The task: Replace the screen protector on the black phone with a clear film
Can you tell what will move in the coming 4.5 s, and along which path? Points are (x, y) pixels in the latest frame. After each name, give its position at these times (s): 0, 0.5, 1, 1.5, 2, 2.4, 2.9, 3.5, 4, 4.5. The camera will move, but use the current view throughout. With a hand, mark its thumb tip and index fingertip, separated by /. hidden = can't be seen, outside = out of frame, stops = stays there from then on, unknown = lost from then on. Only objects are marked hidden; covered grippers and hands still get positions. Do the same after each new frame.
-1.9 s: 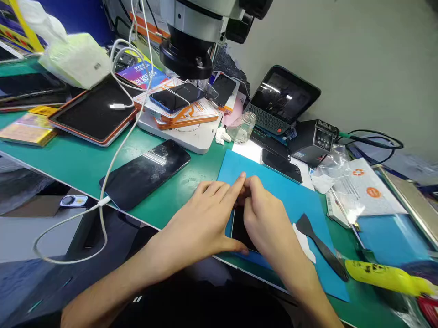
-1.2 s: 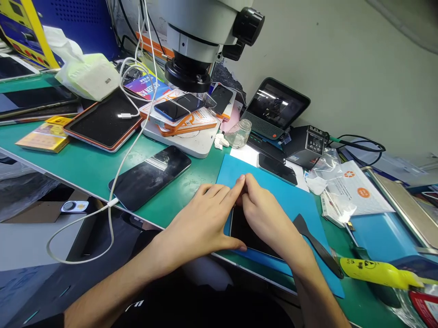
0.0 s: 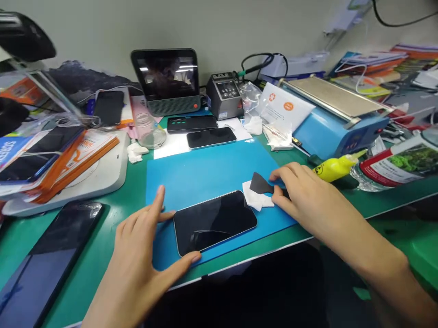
black plastic scraper: (266, 187) (269, 177) (248, 201) (229, 206) (228, 207) (226, 212) (220, 219) (218, 214) stops
left hand: (190, 242)/(159, 187) (193, 244)/(162, 186) (194, 243)/(163, 186) (190, 244)/(165, 188) (193, 245)/(166, 188) (190, 238)/(163, 188) (189, 237)/(166, 190) (189, 238)/(168, 192) stops
right hand: (277, 188)/(272, 183) (275, 183)/(276, 177) (253, 191)/(255, 191) (233, 197)/(238, 203) (233, 199)/(236, 203) (229, 204)/(233, 207) (224, 213)/(226, 212) (222, 207)/(225, 206) stops

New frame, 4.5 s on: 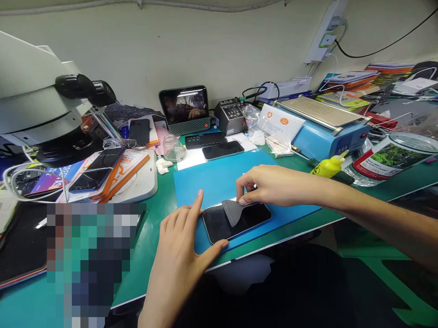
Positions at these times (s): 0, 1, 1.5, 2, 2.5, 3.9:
black plastic scraper: (237, 210) (227, 212) (219, 215) (225, 196) (236, 217) (216, 217)
right hand: (238, 202)/(241, 204) (229, 205)/(232, 206) (224, 208)/(225, 209) (228, 193)/(230, 197) (240, 207)/(241, 212) (225, 205)/(223, 214)

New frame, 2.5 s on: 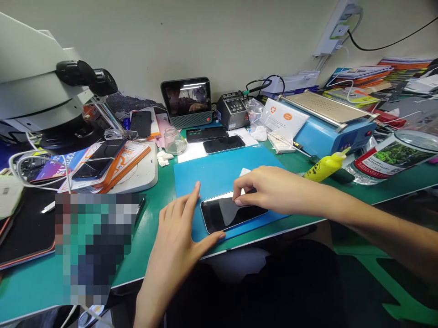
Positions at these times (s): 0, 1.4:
black plastic scraper: (234, 209) (214, 208)
right hand: (238, 199)/(239, 204) (224, 197)/(221, 206)

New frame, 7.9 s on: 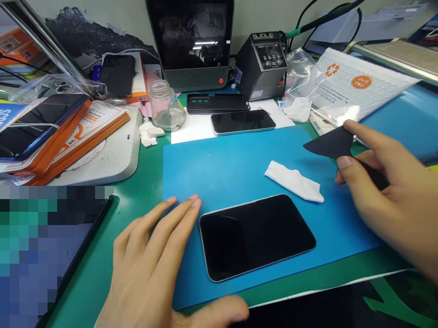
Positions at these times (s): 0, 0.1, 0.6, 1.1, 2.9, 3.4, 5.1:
black plastic scraper: (344, 151) (342, 155) (331, 167) (349, 172) (314, 164) (325, 170) (306, 205)
left hand: (223, 283)/(198, 205) (230, 290)/(203, 204) (213, 269)/(193, 218) (211, 257)/(198, 211) (208, 266)/(187, 219) (225, 258)/(214, 197) (229, 264)/(224, 206)
right hand: (350, 156)/(354, 118) (342, 164)/(342, 130) (336, 173)/(323, 152) (357, 183)/(337, 161) (318, 174)/(321, 160) (334, 174)/(332, 169) (334, 216)/(294, 201)

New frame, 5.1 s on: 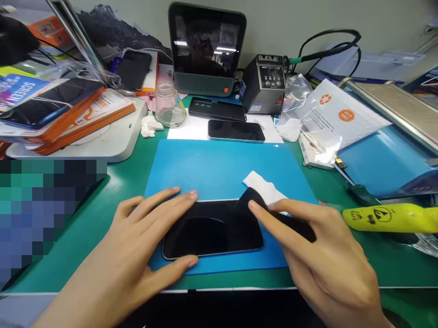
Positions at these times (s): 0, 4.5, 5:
black plastic scraper: (264, 210) (303, 197) (313, 196)
left hand: (190, 248)/(196, 198) (170, 242)/(162, 189) (174, 244)/(161, 184)
right hand: (286, 224)/(253, 204) (307, 199)/(302, 168) (315, 203)/(291, 189)

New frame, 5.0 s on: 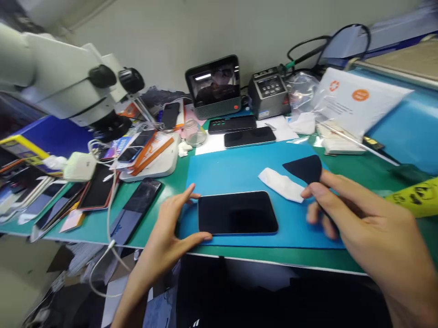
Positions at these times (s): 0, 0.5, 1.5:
black plastic scraper: (312, 179) (268, 195) (218, 215)
left hand: (204, 226)/(191, 182) (208, 231)/(199, 185) (210, 228)/(194, 182)
right hand: (308, 182)/(297, 177) (275, 205)/(260, 178) (235, 229)/(209, 208)

